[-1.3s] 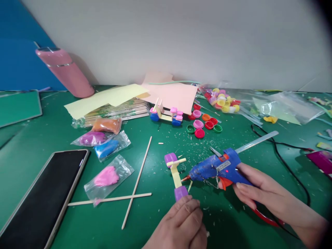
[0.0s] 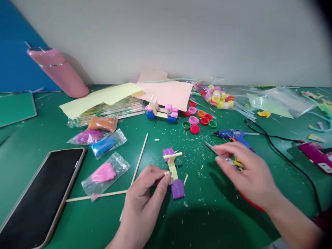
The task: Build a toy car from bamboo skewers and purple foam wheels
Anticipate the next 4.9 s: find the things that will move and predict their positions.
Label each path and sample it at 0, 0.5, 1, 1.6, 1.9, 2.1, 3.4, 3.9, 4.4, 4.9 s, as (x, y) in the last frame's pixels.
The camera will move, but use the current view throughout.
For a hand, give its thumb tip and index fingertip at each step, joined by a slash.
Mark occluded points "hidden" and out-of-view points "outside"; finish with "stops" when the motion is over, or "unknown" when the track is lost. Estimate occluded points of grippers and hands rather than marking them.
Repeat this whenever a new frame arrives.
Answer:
small cut bamboo piece: (168, 174) (174, 172) (173, 170) (174, 171) (175, 172) (175, 173) hidden hidden (176, 176) (176, 179)
long bamboo skewer: (108, 194) (108, 194) (108, 194) (103, 197) (99, 197) stops
left hand: (170, 178)/(174, 184) (173, 178)/(182, 174) (173, 176)/(180, 177) (174, 176)/(179, 181) (175, 177)/(180, 181) (176, 177)/(180, 182) (174, 178)/(181, 184) (178, 184)/(179, 185) (179, 185)/(181, 181) (181, 189)/(181, 184)
right hand: (220, 159)/(215, 150) (179, 174)/(171, 173) (183, 168)/(176, 167) (180, 197)/(182, 175) (179, 197)/(182, 175) (180, 197)/(182, 175) (180, 199)/(170, 175) (180, 200)/(170, 175) (178, 181)/(171, 176) (178, 181)/(173, 180)

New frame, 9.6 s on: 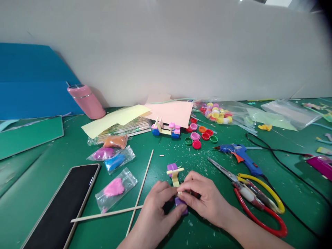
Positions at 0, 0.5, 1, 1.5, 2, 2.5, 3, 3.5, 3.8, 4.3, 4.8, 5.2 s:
left hand: (183, 204)/(186, 200) (183, 203)/(187, 200) (184, 204)/(187, 200) (183, 204)/(187, 200) (183, 202)/(186, 198) (184, 203)/(187, 198) (183, 203)/(187, 199) (183, 204)/(186, 197) (183, 204)/(185, 202) (183, 204)/(186, 204) (183, 204)/(186, 202) (179, 199)/(183, 191)

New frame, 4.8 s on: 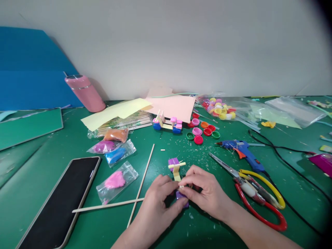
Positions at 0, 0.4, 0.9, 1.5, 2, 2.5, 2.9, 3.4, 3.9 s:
left hand: (184, 197)/(186, 195) (180, 193)/(184, 185) (180, 189)/(186, 187) (184, 188)/(190, 192) (181, 187)/(187, 194) (182, 188)/(188, 195) (185, 192)/(186, 182) (192, 193)/(197, 208) (132, 152)/(127, 167)
right hand: (182, 190)/(177, 188) (193, 178)/(184, 174) (190, 177)/(184, 177) (194, 184)/(182, 181) (193, 187)/(181, 182) (192, 187)/(182, 183) (203, 173)/(191, 168) (225, 194)/(197, 174) (210, 168)/(200, 161)

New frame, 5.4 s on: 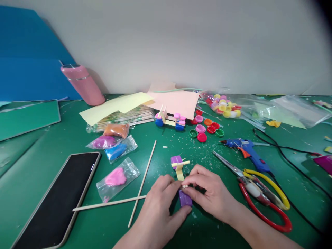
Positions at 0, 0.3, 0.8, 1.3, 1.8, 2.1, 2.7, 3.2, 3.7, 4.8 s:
toy car with purple wheels: (181, 180) (181, 179) (181, 182) (181, 182) (181, 181) (178, 176) (176, 173) (174, 176) stops
small cut bamboo piece: (185, 186) (184, 188) (184, 188) (184, 188) (185, 189) (186, 179) (188, 171) (188, 176) stops
long bamboo skewer: (112, 203) (112, 203) (112, 203) (112, 203) (112, 203) (107, 202) (105, 203) (105, 204) (108, 204) (146, 206)
left hand: (185, 205)/(188, 191) (185, 204)/(188, 188) (165, 188)/(176, 187) (162, 179)/(169, 180) (159, 175)/(162, 179) (156, 172)/(158, 178) (148, 170)/(151, 176) (120, 161)/(124, 158) (136, 207)/(141, 197) (169, 203)/(179, 195)
right hand: (185, 188)/(179, 188) (186, 192)/(179, 184) (198, 179)/(194, 172) (200, 189)/(190, 177) (181, 205)/(186, 190) (188, 194)/(186, 184) (192, 182)/(186, 169) (192, 187)/(189, 164) (209, 176)/(204, 166) (182, 149)/(178, 146)

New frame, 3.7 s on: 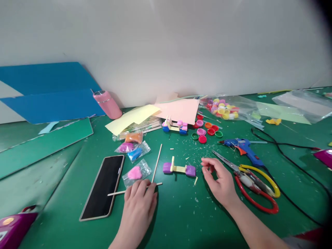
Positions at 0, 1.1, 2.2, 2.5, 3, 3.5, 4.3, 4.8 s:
long bamboo skewer: (135, 190) (160, 191) (159, 195) (159, 195) (158, 195) (156, 195) (147, 194) (151, 195)
left hand: (153, 193)/(156, 186) (176, 189)/(183, 184) (177, 190)/(181, 186) (177, 190)/(182, 185) (177, 190)/(181, 185) (176, 188)/(179, 184) (167, 181)/(170, 180) (170, 183)/(174, 181)
right hand: (205, 169)/(201, 162) (184, 150)/(181, 147) (252, 234)/(254, 244) (250, 217)/(240, 211) (213, 201)/(207, 178) (257, 226)/(245, 211) (206, 209)/(193, 198) (222, 190)/(216, 175)

